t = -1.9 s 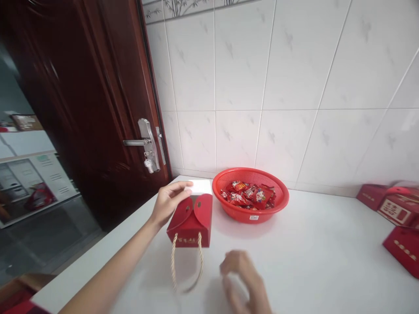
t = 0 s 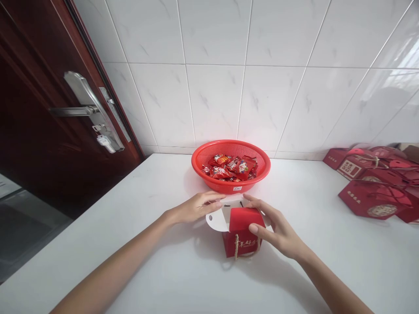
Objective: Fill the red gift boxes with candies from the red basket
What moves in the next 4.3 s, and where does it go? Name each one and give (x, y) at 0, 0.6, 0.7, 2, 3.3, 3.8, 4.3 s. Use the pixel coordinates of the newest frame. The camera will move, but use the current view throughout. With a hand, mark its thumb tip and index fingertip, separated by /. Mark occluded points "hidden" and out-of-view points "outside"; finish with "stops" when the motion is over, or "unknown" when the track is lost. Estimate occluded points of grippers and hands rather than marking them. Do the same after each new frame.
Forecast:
red gift box with rope handle: (241, 230) (239, 226) (239, 226) (237, 221) stops
left hand: (224, 204)/(230, 196) (223, 202)/(232, 194) (224, 202)/(231, 194) (218, 170)/(219, 169) (246, 173)/(246, 165) (241, 171)/(239, 168) unknown
right hand: (248, 224)/(241, 213) (247, 241)/(248, 243) (246, 239)/(249, 244) (270, 209)/(262, 193) (251, 201)/(247, 202) (250, 206)/(245, 204) (250, 208)/(244, 206)

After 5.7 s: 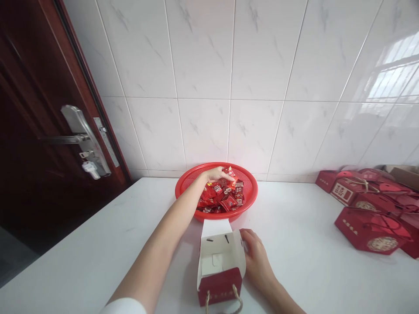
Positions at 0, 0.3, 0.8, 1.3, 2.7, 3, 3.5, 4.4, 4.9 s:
red candy packet with flower print: (228, 173) (238, 171) (266, 202) (268, 205) (251, 226) (251, 226) (256, 228) (258, 235) (257, 238)
dark red candy packet with white heart label: hidden hidden hidden hidden hidden hidden (251, 184) (256, 213) (254, 215)
left hand: (237, 183)/(233, 175) (246, 179)/(242, 175) (270, 211)/(269, 208) (268, 208)/(272, 204) (234, 190)/(233, 188) (235, 189)/(233, 190) (251, 183)/(246, 186) (239, 183)/(243, 185) (223, 182)/(219, 179)
right hand: (238, 248)/(233, 243) (246, 228)/(242, 231) (265, 214)/(262, 213) (275, 211)/(268, 214) (248, 228)/(247, 226) (247, 229)/(247, 228) (251, 223)/(250, 228) (259, 215)/(251, 217) (256, 218)/(249, 215)

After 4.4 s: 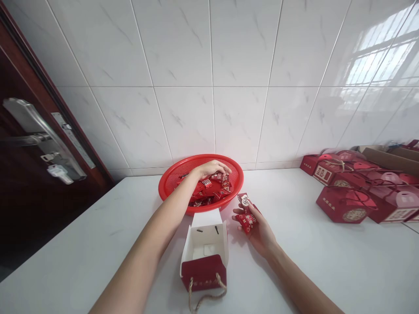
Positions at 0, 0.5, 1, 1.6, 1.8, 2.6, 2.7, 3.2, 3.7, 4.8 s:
dark red candy packet with white heart label: (244, 201) (242, 204) (239, 207) stops
red candy packet with white and blue picture: hidden hidden hidden hidden hidden hidden hidden hidden (207, 184) (208, 168)
left hand: (227, 174)/(231, 176) (212, 174)/(208, 172) (211, 180)/(207, 176) (214, 183)/(211, 183) (216, 186)/(213, 186) (222, 185)/(215, 182) (224, 182)/(218, 182) (210, 191)/(210, 183) (204, 194)/(204, 187) (201, 206)/(202, 204)

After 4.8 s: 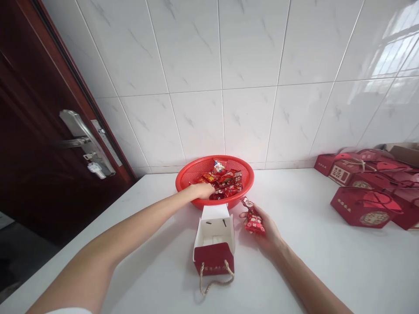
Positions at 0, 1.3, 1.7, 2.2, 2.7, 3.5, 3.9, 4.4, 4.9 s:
red candy packet with flower print: (255, 224) (263, 222) (245, 227) (244, 205) (246, 200) (239, 195) (234, 200) (235, 204) (234, 206)
dark red candy packet with white heart label: (248, 203) (254, 195) (223, 208) (219, 187) (218, 196) (218, 199) (210, 194) (209, 202) (207, 200)
red candy packet with round emblem: hidden (233, 190) (219, 201) (217, 187) (205, 241) stops
left hand: (211, 201)/(211, 200) (227, 183)/(234, 177) (216, 203)/(224, 196) (213, 192)/(220, 190) (218, 187)/(219, 190) (220, 199)/(220, 203) (210, 182)/(208, 195) (211, 184)/(211, 197) (206, 181)/(203, 199)
right hand: (250, 202)/(245, 205) (258, 198)/(251, 199) (227, 206)/(225, 208) (221, 187)/(222, 194) (219, 195)/(226, 194) (220, 185)/(227, 183) (210, 193)/(220, 190) (206, 199)/(218, 199) (207, 205)/(218, 203)

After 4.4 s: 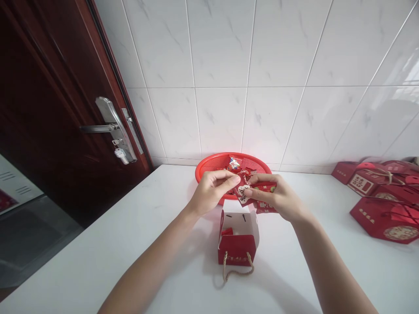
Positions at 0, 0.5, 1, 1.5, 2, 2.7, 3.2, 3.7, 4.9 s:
red gift box with rope handle: (238, 236) (238, 236) (238, 236) (238, 236) (238, 236) (238, 236) (238, 236) (238, 236) (242, 252)
red candy packet with flower print: (266, 199) (265, 201) (270, 197) (265, 196) (253, 196) (258, 192) (243, 188) (230, 228) (237, 252)
dark red candy packet with white heart label: (244, 194) (241, 192) (237, 201) (236, 226) hidden hidden hidden hidden hidden
left hand: (244, 176)/(241, 189) (239, 174)/(234, 190) (242, 182)/(237, 195) (244, 189)/(247, 192) (260, 198)/(252, 192) (250, 194)/(251, 182) (237, 183)/(236, 190) (225, 215)/(228, 209) (228, 239)/(227, 252)
right hand: (240, 190)/(247, 192) (241, 196)/(247, 196) (246, 188)/(251, 192) (252, 170)/(247, 185) (253, 162)/(241, 178) (252, 178)/(245, 173) (243, 192)/(241, 188) (250, 201)/(248, 201) (259, 225)/(269, 223)

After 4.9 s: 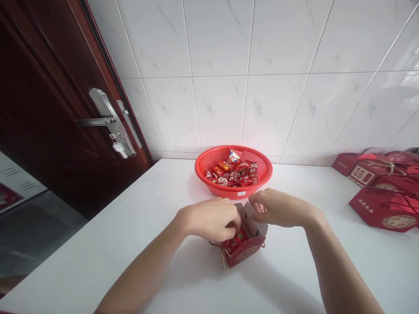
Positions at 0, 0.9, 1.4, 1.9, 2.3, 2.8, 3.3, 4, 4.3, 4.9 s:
red gift box with rope handle: (242, 241) (240, 236) (247, 224) (246, 224) (246, 224) (245, 222) (245, 222) (247, 223) stops
left hand: (227, 230)/(226, 241) (230, 252)/(227, 243) (246, 223)/(242, 211) (250, 229)/(257, 198) (236, 219)/(258, 205) (236, 219)/(256, 208) (238, 208)/(252, 191) (238, 217)/(246, 214) (239, 218)/(242, 219) (239, 219)/(241, 220)
right hand: (258, 216)/(268, 213) (261, 216)/(268, 217) (255, 216)/(263, 210) (255, 238)/(264, 222) (256, 238)/(262, 227) (255, 236)/(259, 225) (256, 234)/(262, 225) (258, 219)/(265, 213) stops

